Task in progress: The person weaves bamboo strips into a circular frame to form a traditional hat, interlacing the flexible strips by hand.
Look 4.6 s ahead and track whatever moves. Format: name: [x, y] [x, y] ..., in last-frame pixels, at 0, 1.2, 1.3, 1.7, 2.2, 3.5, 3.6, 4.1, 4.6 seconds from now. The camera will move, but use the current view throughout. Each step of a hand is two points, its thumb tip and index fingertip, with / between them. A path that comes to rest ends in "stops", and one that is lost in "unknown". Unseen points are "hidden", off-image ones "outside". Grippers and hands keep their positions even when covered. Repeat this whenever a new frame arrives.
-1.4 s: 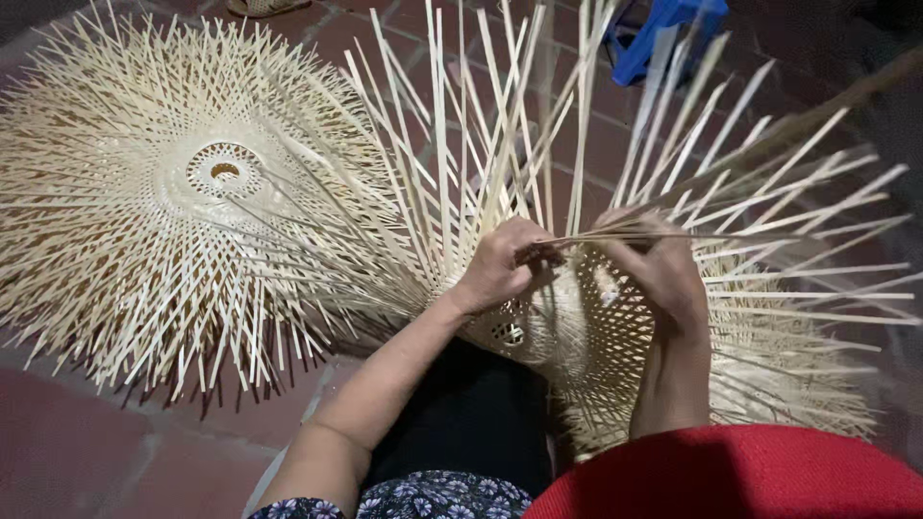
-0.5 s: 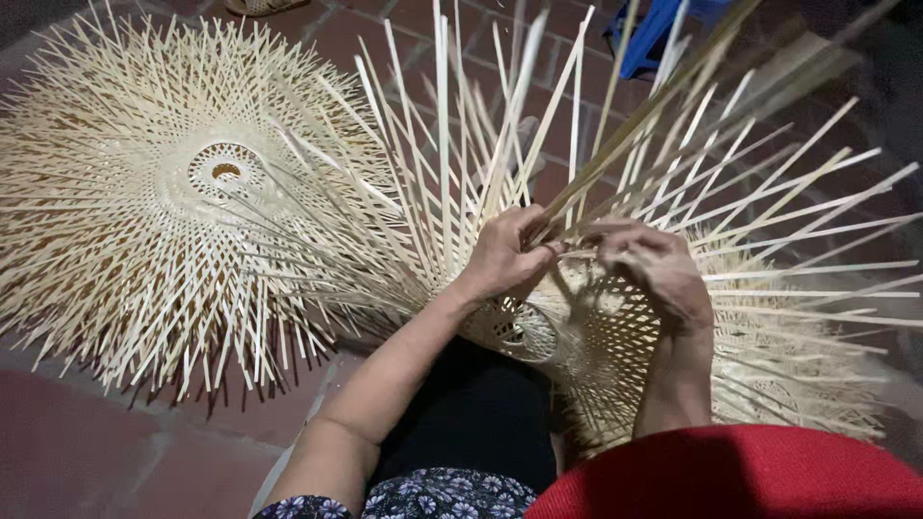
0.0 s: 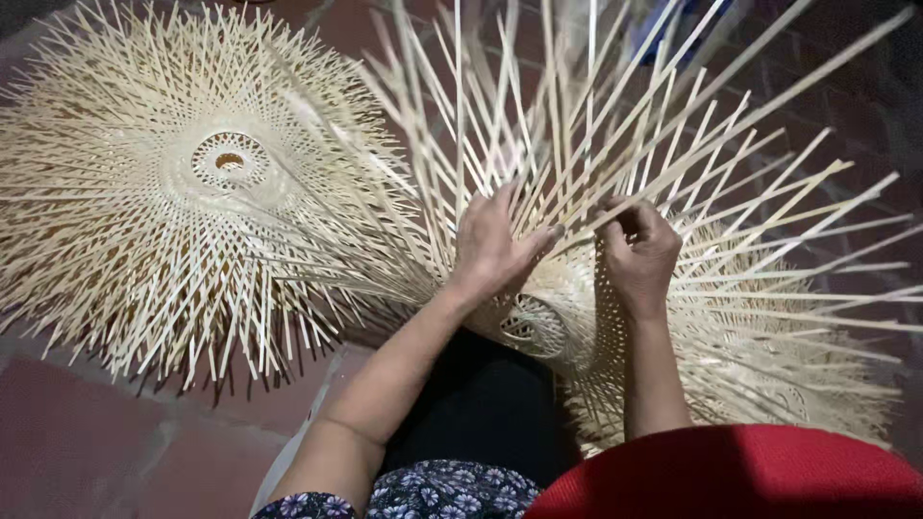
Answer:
partly woven bamboo hat: [568, 300] [572, 304] [573, 306] [575, 303] [577, 301] [575, 307] [581, 312] stops
left hand: [549, 231]/[513, 184] [569, 260]/[562, 248] [570, 260]/[559, 250] [581, 268]/[580, 257] [587, 254]/[584, 244] [572, 260]/[566, 243] [580, 266]/[575, 254] [601, 273]/[597, 263] [578, 254]/[564, 254]
right hand: [609, 214]/[606, 209] [624, 257]/[624, 244] [659, 287]/[639, 261] [608, 220]/[624, 189] [627, 239]/[629, 220] [598, 234]/[598, 221] [571, 239]/[573, 219] [594, 249]/[592, 228] [643, 282]/[639, 265]

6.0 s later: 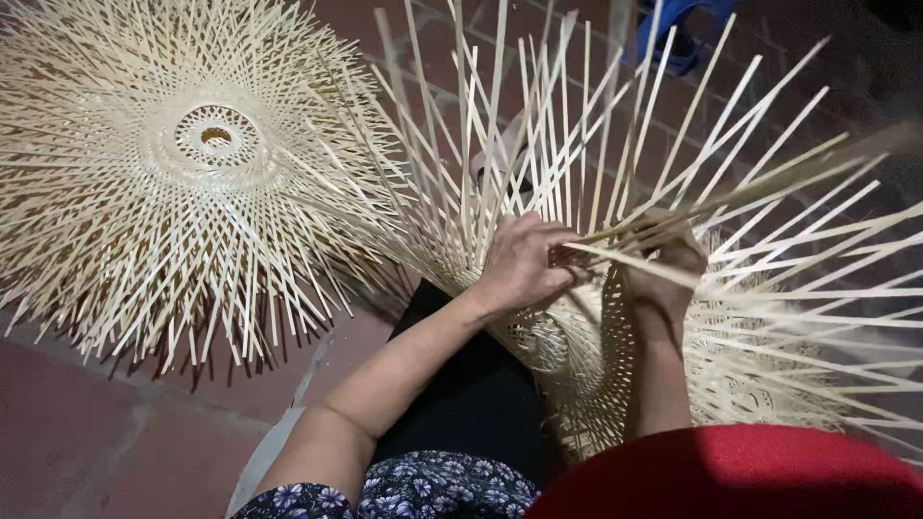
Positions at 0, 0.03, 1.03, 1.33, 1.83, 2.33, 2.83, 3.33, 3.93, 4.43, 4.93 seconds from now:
left hand: [588, 274]/[577, 247] [588, 274]/[578, 249] [577, 265]/[578, 254] [573, 259]/[579, 253] [590, 262]/[591, 250] [589, 253]/[582, 241] [565, 248]/[562, 208] [587, 266]/[583, 243] [593, 274]/[583, 265] [583, 248]/[573, 246] [590, 271]/[586, 264]
right hand: [620, 228]/[634, 219] [617, 229]/[631, 220] [631, 226]/[645, 209] [624, 235]/[629, 230] [594, 246]/[596, 229] [647, 292]/[642, 275] [622, 227]/[621, 222] [651, 216]/[667, 206] [594, 254]/[596, 232] [661, 289]/[644, 275] [613, 218]/[625, 201]

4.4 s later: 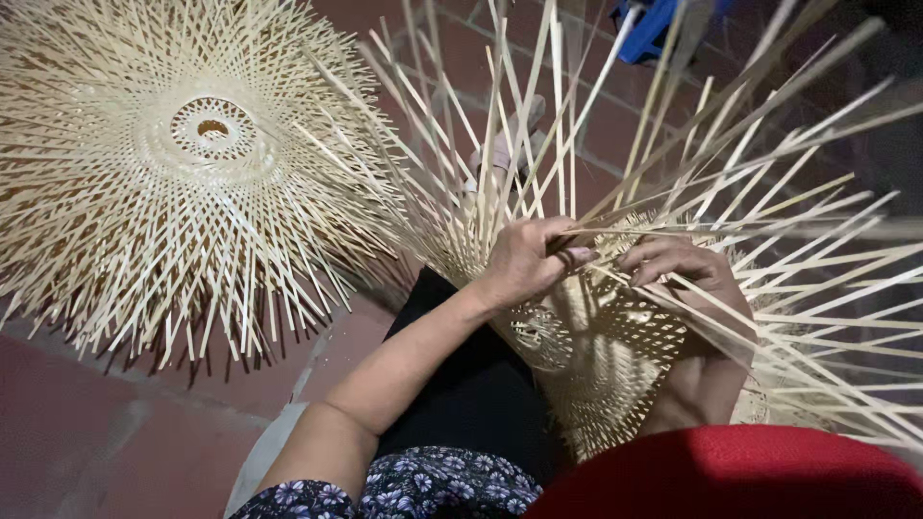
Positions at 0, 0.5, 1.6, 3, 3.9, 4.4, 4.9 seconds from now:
partly woven bamboo hat: [580, 306] [583, 310] [586, 302] [585, 304] [666, 153] [559, 287] [562, 294]
left hand: [585, 248]/[575, 246] [592, 271]/[588, 264] [588, 256]/[588, 251] [582, 245]/[574, 249] [673, 64]/[665, 56] [557, 244]/[548, 207] [559, 255]/[566, 229]
right hand: [663, 290]/[646, 275] [615, 219]/[627, 202] [623, 220]/[634, 195] [640, 250]/[632, 235] [742, 137]/[738, 123] [621, 219]/[633, 221] [608, 211]/[622, 197]

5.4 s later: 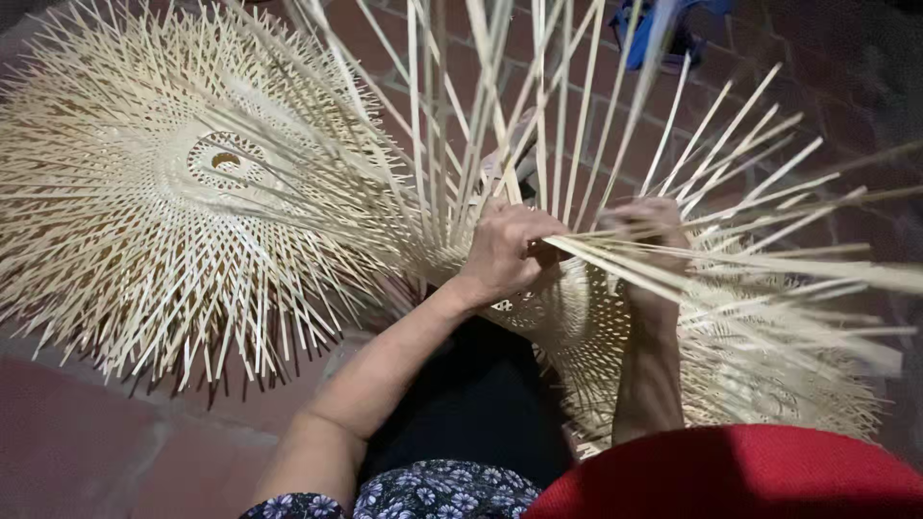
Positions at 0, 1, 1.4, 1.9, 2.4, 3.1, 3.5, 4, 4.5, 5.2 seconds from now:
left hand: [577, 254]/[568, 240] [574, 244]/[579, 238] [578, 256]/[573, 244] [570, 238]/[567, 231] [576, 253]/[579, 247] [586, 258]/[592, 253] [565, 225]/[565, 232] [559, 230]/[555, 201] [549, 215]/[517, 188] [564, 231]/[560, 226]
right hand: [611, 224]/[612, 219] [607, 212]/[636, 186] [599, 235]/[603, 226] [656, 282]/[629, 261] [608, 213]/[607, 204] [582, 224]/[591, 213] [622, 236]/[617, 222] [609, 200]/[611, 198] [623, 209]/[619, 185] [613, 208]/[619, 188]

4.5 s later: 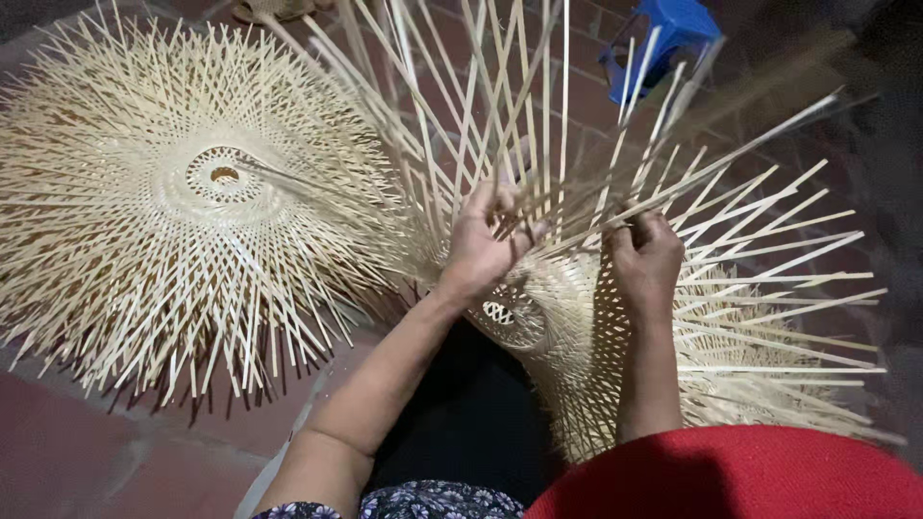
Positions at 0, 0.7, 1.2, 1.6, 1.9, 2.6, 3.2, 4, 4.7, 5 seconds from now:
left hand: [547, 231]/[517, 204] [561, 247]/[557, 243] [558, 252]/[560, 245] [565, 246]/[566, 241] [565, 254]/[565, 237] [572, 261]/[572, 252] [553, 264]/[557, 247] [568, 254]/[571, 247] [580, 263]/[582, 258] [587, 274]/[583, 264]
right hand: [617, 229]/[614, 206] [608, 228]/[614, 209] [612, 255]/[617, 239] [614, 268]/[609, 255] [623, 249]/[621, 234] [590, 261]/[588, 253] [624, 257]/[625, 250] [627, 222]/[630, 217] [635, 240]/[637, 227] [616, 260]/[615, 237]

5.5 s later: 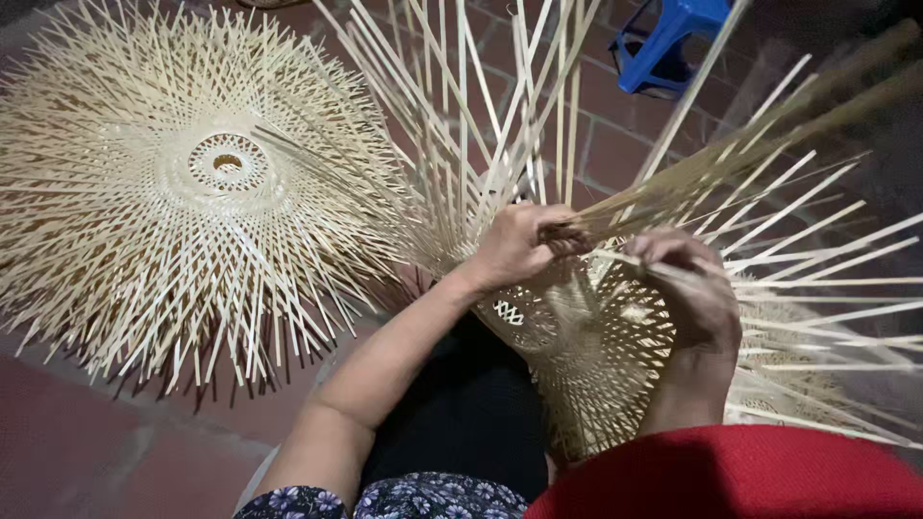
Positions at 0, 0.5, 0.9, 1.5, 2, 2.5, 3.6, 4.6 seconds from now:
left hand: [578, 238]/[580, 237] [586, 262]/[594, 250] [596, 269]/[596, 257] [573, 249]/[572, 238] [576, 239]/[576, 233] [591, 263]/[591, 257] [585, 258]/[590, 251] [565, 237]/[566, 229]
right hand: [659, 263]/[652, 260] [631, 213]/[649, 187] [592, 239]/[601, 211] [644, 216]/[648, 198] [613, 201]/[622, 202] [606, 238]/[605, 220] [617, 214]/[619, 206] [595, 195]/[597, 170]

